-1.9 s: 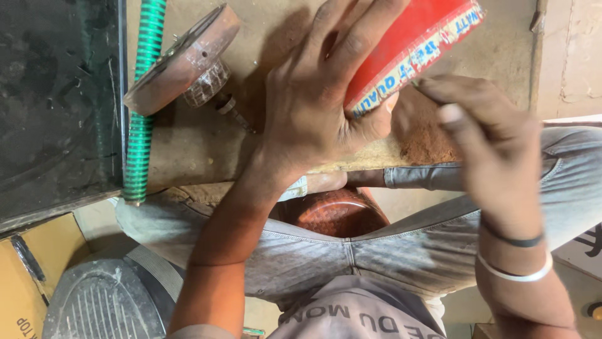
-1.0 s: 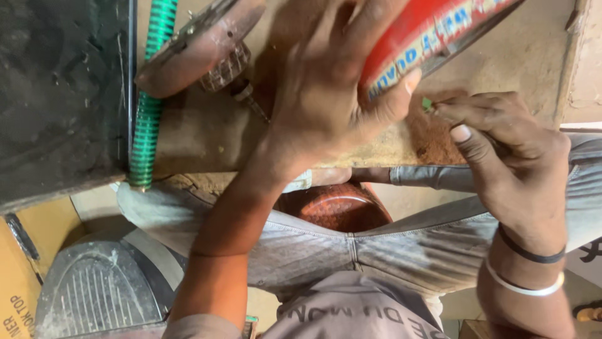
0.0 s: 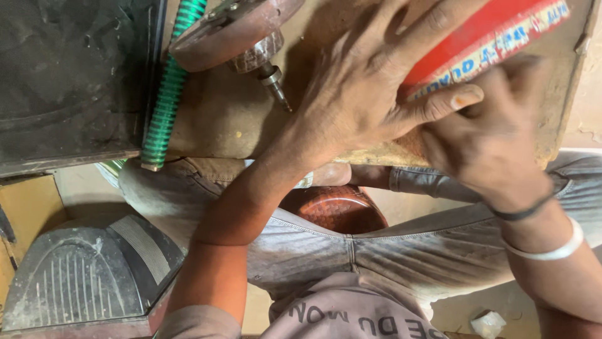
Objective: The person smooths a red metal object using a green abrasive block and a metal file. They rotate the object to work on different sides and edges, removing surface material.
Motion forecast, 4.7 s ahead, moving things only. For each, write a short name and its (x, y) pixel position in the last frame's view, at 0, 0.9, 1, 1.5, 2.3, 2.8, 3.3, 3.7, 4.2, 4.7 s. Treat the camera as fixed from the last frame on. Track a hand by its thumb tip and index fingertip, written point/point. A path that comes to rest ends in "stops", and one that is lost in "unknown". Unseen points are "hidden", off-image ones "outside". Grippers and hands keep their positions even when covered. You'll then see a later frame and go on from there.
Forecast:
red metal motor housing: (475, 38) (478, 39) (471, 36) (483, 35) (463, 32) (478, 36) (479, 50) (484, 52) (475, 45) (446, 64)
green sandpaper piece: (470, 109) (480, 102) (481, 103) (484, 110) (489, 123) hidden hidden hidden (452, 182) (452, 185)
left hand: (450, 108)/(458, 4) (442, 98)/(451, 10) (443, 100)/(453, 8) (446, 100)/(451, 8) (456, 68)/(449, 18) (435, 85)/(454, 12) (429, 107)/(457, 34) (427, 112)/(460, 40) (430, 103)/(454, 37) (429, 99)/(434, 69)
right hand: (418, 119)/(430, 101) (431, 118)/(439, 97) (408, 108)/(416, 83) (446, 120)/(440, 103) (473, 126)/(471, 106) (421, 111)/(415, 89) (431, 109)/(428, 109) (425, 108)/(411, 106) (459, 181)/(465, 161) (460, 182)/(451, 166)

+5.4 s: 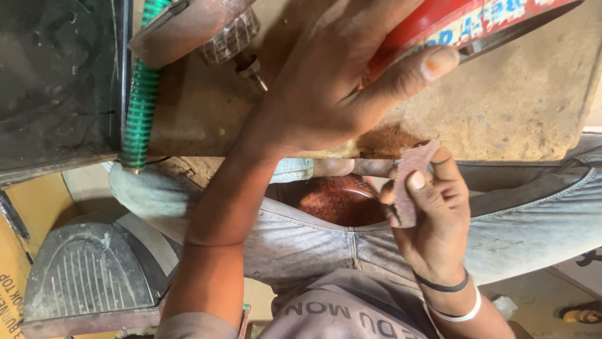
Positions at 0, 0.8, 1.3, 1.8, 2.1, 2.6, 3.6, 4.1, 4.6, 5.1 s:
red metal motor housing: (466, 17) (504, 23) (505, 14) (509, 8) (522, 1) (518, 11) (505, 26) (505, 25) outside (410, 20)
green sandpaper piece: (411, 181) hidden hidden hidden hidden hidden (494, 99) (528, 96) (567, 91) (555, 93)
left hand: (428, 83)/outside (421, 123)/(490, 18) (414, 122)/(495, 1) (426, 117)/outside (429, 119)/outside (427, 109)/outside (428, 116)/(506, 1) (431, 115)/(502, 4) (413, 41)/outside (401, 4)/outside
right hand: (418, 175)/(418, 151) (523, 60)/(531, 58) (472, 49)/(496, 37) (473, 37)/(494, 13) (482, 34)/(494, 29) (478, 32)/(486, 27) (484, 109)/(488, 73) (454, 109)/(456, 95) (554, 87)/(549, 78) (540, 99)/(544, 83)

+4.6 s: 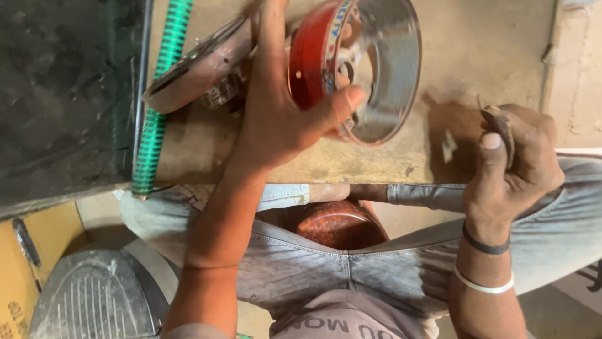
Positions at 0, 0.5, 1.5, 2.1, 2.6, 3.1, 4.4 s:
red metal motor housing: (356, 66) (355, 81) (357, 89) (401, 80) (337, 54) (371, 70) (413, 42)
green sandpaper piece: (501, 132) (494, 134) (447, 119) (440, 101) (457, 113) stops
flat metal file with wooden handle: hidden hidden hidden hidden outside outside (570, 187)
left hand: (355, 98)/outside (343, 71)/outside (360, 88)/outside (407, 135)/outside (345, 91)/outside (387, 120)/outside (400, 126)/(376, 11)
right hand: (488, 129)/(490, 119) (480, 138)/(487, 123) (423, 134)/(461, 97) (393, 159)/(405, 139) outside outside (582, 194)/(563, 157)

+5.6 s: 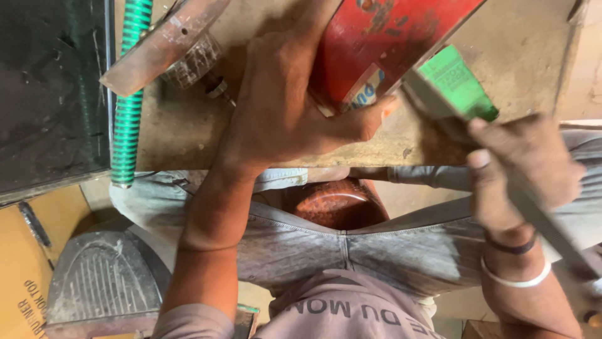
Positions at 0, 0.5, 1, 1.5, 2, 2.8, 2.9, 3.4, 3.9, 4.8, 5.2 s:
red metal motor housing: (390, 42) (393, 47) (394, 49) (389, 49) (393, 54) (390, 60) (384, 59) (386, 60) (382, 64) (398, 26) (395, 28)
flat metal file with wooden handle: (513, 184) (515, 185) (512, 184) (508, 182) (490, 196) (468, 207) (477, 191) (488, 188) (492, 188) (543, 154) (529, 184)
left hand: (372, 104)/outside (375, 112)/(361, 7) (378, 116)/(368, 12) (374, 115)/(367, 14) (375, 116)/(366, 12) (369, 134)/(361, 44) (370, 133)/(361, 46) (368, 129)/(358, 47) (367, 131)/(361, 50) (377, 116)/(359, 14) (382, 112)/(359, 14)
right hand: (463, 150)/(466, 135) (447, 164)/(461, 142) (455, 146)/(461, 129) (448, 143)/(454, 123) (449, 144)/(451, 127) (431, 156)/(435, 139) (430, 156)/(434, 137) (438, 146)/(443, 129) (443, 144)/(444, 132) (452, 134)/(460, 123) (453, 134)/(457, 127)

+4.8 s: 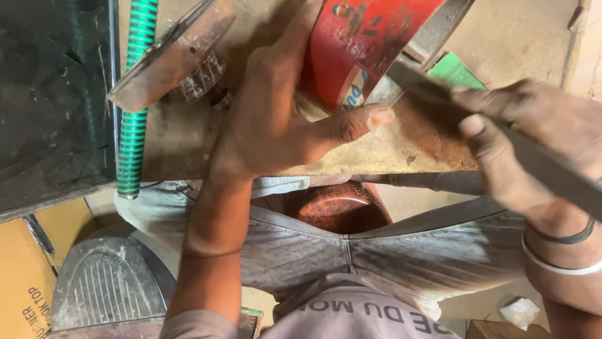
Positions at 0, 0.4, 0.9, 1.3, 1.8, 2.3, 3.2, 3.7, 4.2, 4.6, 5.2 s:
red metal motor housing: (384, 40) (382, 41) (384, 43) (382, 36) (379, 35) (385, 34) (381, 35) (381, 37) (380, 44) (372, 42) (370, 37)
flat metal file with wooden handle: (531, 155) (520, 185) (541, 150) (531, 162) (510, 169) (516, 166) (515, 173) (513, 170) (496, 199) (497, 178) (508, 161)
left hand: (368, 125)/(346, 29) (373, 121)/(347, 29) (374, 133)/(345, 34) (369, 127)/(337, 28) (374, 124)/(344, 31) (377, 121)/(347, 34) (375, 117)/(343, 18) (373, 123)/(344, 34) (374, 128)/(341, 39) (370, 127)/(338, 20) (370, 119)/(336, 17)
right hand: (443, 138)/(452, 127) (445, 139)/(450, 132) (468, 118)/(471, 100) (478, 128)/(480, 117) (434, 144)/(455, 133) (442, 132)/(464, 120) (436, 124)/(463, 111) (447, 148)/(465, 137) (441, 154)/(471, 154) (430, 169)/(453, 165) (465, 138)/(478, 128)

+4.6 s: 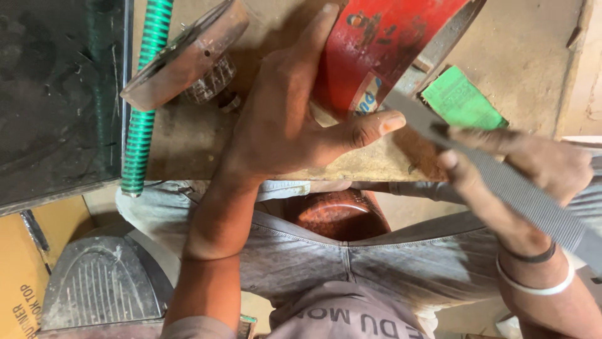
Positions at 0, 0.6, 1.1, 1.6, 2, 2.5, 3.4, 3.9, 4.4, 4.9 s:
red metal motor housing: (395, 42) (394, 37) (396, 17) (419, 35) (408, 34) (406, 45) (425, 38) (431, 53) (435, 61) (434, 61)
flat metal file with wooden handle: (508, 186) (520, 169) (507, 180) (510, 190) (523, 168) (550, 162) (542, 180) (573, 173) (578, 145) (580, 154)
left hand: (387, 129)/(361, 17) (388, 120)/(360, 14) (373, 112)/(339, 24) (386, 122)/(359, 37) (386, 119)/(347, 16) (387, 126)/(350, 24) (384, 130)/(363, 26) (376, 142)/(360, 36) (382, 143)/(369, 51) (379, 140)/(367, 44)
right hand: (440, 173)/(463, 170) (478, 144)/(491, 135) (456, 141)/(471, 126) (456, 133)/(469, 120) (456, 135)/(468, 119) (490, 137)/(492, 127) (498, 157)/(503, 135) (501, 149)/(507, 132) (511, 131)/(515, 114) (500, 132)/(507, 113)

